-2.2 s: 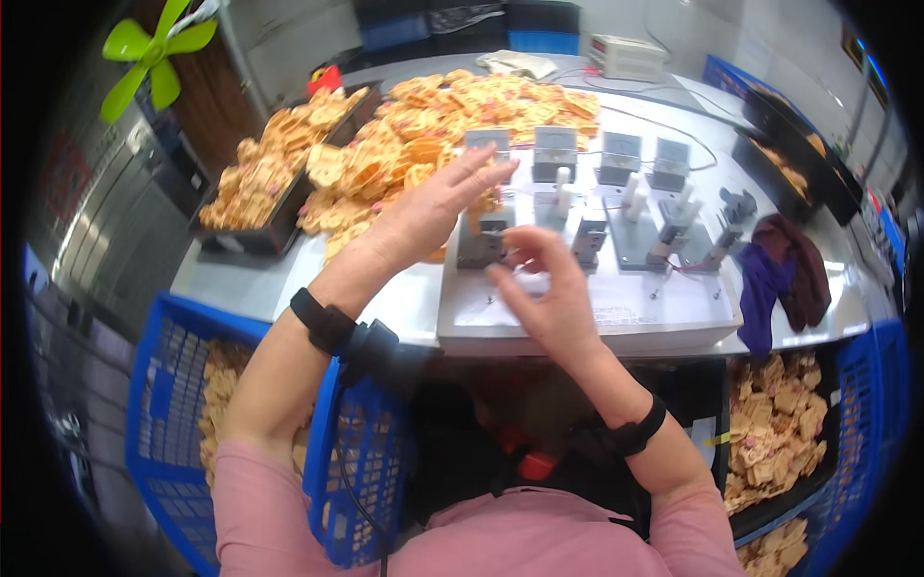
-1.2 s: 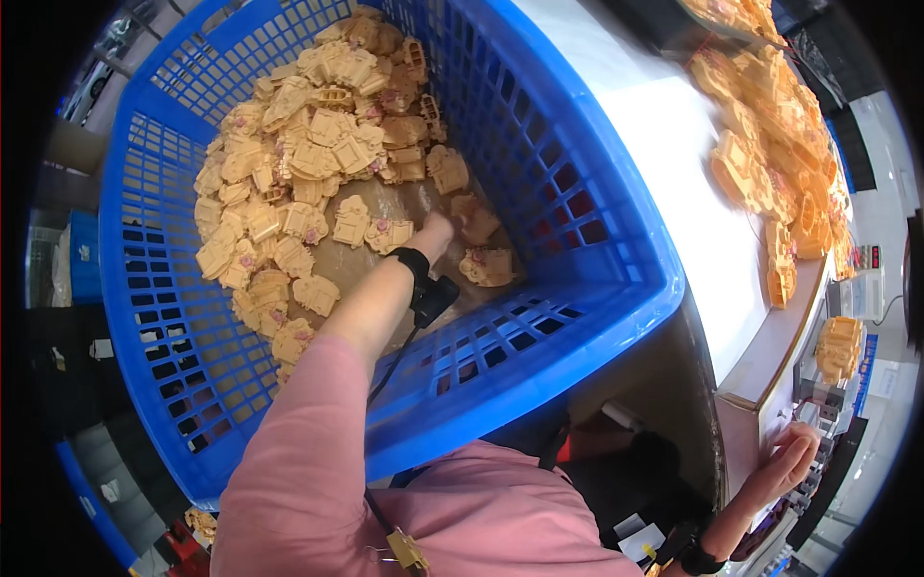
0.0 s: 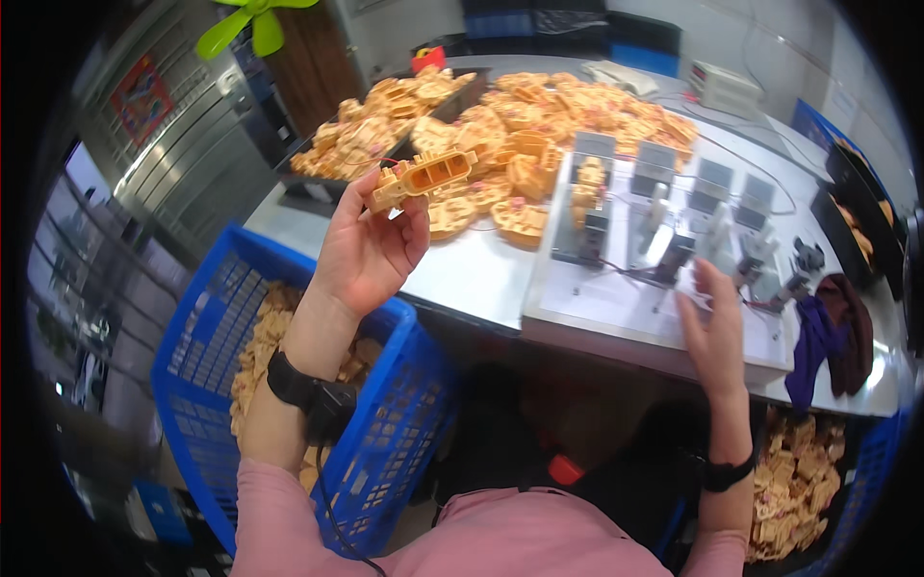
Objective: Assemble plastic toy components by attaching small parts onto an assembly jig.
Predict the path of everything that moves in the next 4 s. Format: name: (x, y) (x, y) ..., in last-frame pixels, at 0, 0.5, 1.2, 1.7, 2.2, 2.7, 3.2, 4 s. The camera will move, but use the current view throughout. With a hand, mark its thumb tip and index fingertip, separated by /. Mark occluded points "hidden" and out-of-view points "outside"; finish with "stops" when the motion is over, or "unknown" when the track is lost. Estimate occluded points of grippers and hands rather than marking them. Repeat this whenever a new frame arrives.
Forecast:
orange plastic toy gearbox housing: (423, 177) (576, 140) (656, 171) (664, 190) (667, 196) (666, 211) stops
orange plastic toy gearbox housing: hidden hidden hidden hidden hidden hidden (343, 472) (280, 345)
left hand: (368, 168)/(407, 174) (531, 117)/(552, 136) (668, 179)/(647, 148) (656, 196)/(658, 172) (662, 202)/(670, 178) (463, 200)/(462, 165) (338, 474)/(335, 457) (274, 357)/(282, 347)
right hand: (684, 298)/(699, 260) (679, 284)/(700, 245) (662, 278)/(677, 247) (656, 297)/(668, 289) (660, 282)/(673, 260) (729, 260)/(732, 240) (763, 236)/(762, 222) (770, 255)/(770, 235)

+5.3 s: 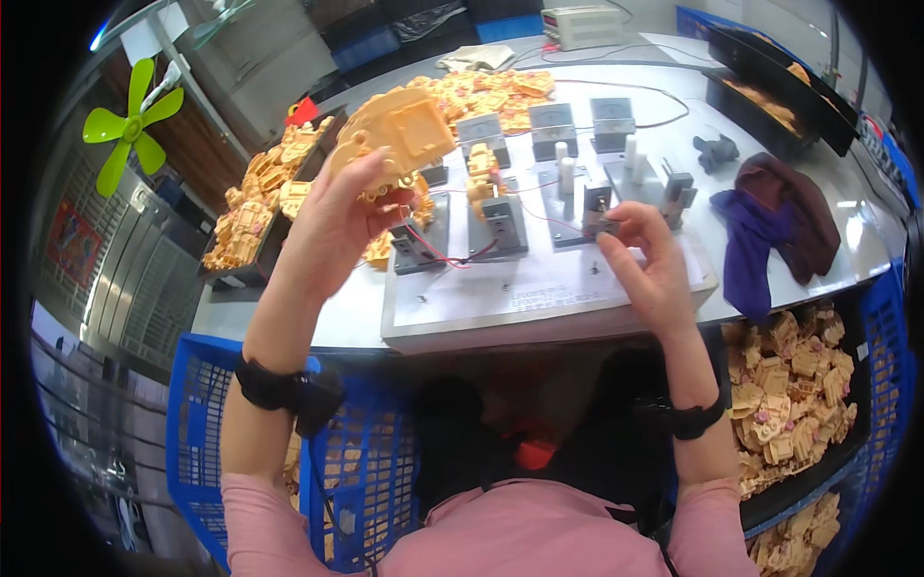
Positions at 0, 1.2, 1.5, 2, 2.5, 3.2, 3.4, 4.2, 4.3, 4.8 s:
orange plastic toy gearbox housing: (393, 138) (539, 160) (574, 169) stops
left hand: (371, 150)/(390, 140) (446, 239)/(452, 168) (279, 445)/(270, 427) (389, 547)/(385, 537) (375, 528)/(368, 524) (227, 394)/(235, 391) (312, 321)/(320, 309) (437, 308)/(433, 293) (440, 306)/(433, 292) (443, 303)/(431, 293)
right hand: (601, 243)/(609, 219) (665, 208)/(667, 185) (722, 164)/(718, 151) (705, 146)/(705, 143) (698, 192)/(697, 181) (636, 230)/(631, 225) (625, 258)/(618, 250) (532, 287)/(530, 274) (537, 289)/(536, 277) (542, 287)/(540, 273)

